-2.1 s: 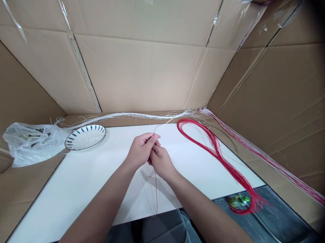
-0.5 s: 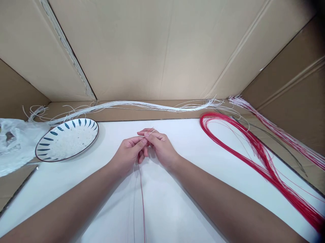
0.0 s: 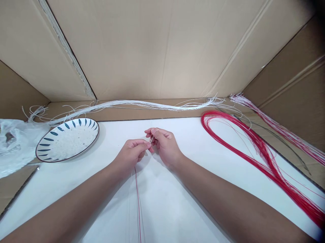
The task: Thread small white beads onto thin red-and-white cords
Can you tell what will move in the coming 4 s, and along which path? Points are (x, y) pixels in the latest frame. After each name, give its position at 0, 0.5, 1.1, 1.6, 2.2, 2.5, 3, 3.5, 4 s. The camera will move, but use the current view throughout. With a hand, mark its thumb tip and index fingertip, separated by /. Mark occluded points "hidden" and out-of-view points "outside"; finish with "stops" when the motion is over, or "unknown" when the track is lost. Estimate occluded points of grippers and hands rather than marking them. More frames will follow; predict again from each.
left hand: (151, 144)/(151, 153) (149, 139)/(151, 146) (150, 139)/(147, 143) (148, 139)/(146, 143) (149, 140)/(146, 143) (147, 143)/(145, 147) (150, 140)/(150, 143) (150, 137)/(146, 142) (146, 137)/(146, 141)
right hand: (151, 128)/(145, 133) (149, 132)/(139, 136) (146, 133)/(144, 137) (148, 131)/(148, 134) (147, 132)/(147, 133) stops

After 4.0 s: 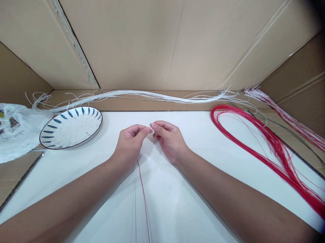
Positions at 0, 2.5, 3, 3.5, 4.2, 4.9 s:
thin red-and-white cords: (139, 163) hidden hidden (144, 149) (137, 155) hidden
pinch of small white beads: hidden (69, 130) (76, 125) (137, 125) (156, 131) hidden
right hand: (151, 124)/(152, 126) (71, 128)/(68, 134) (77, 125)/(74, 128) (135, 125)/(134, 130) (161, 135)/(153, 131) (131, 121)/(127, 116)

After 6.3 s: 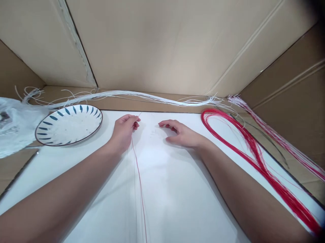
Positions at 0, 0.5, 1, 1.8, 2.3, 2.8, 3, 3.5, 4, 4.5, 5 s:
left hand: (139, 118)/(138, 120) (140, 119)/(141, 121) (142, 120)/(142, 122) (143, 121)/(143, 123) stops
right hand: (169, 139)/(160, 125) (167, 133)/(158, 130) (160, 140)/(156, 129) (161, 135)/(155, 128) (162, 133)/(157, 130) (159, 134)/(156, 129) (159, 133)/(156, 130) (162, 134)/(157, 132) (159, 136)/(155, 133) stops

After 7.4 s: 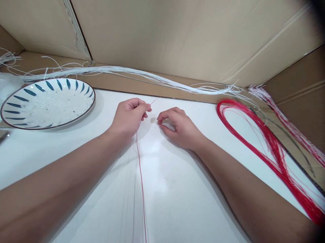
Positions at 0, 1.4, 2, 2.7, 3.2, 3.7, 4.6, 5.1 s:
left hand: (149, 107)/(150, 111) (148, 107)/(149, 111) (149, 108)/(151, 112) (149, 108)/(150, 112) (144, 104)/(144, 109) stops
right hand: (164, 126)/(158, 124) (168, 128)/(162, 123) (161, 128)/(156, 126) (164, 128)/(157, 124) (167, 125)/(158, 120) (161, 130)/(151, 125) (160, 136)/(154, 142) (75, 105)/(65, 106)

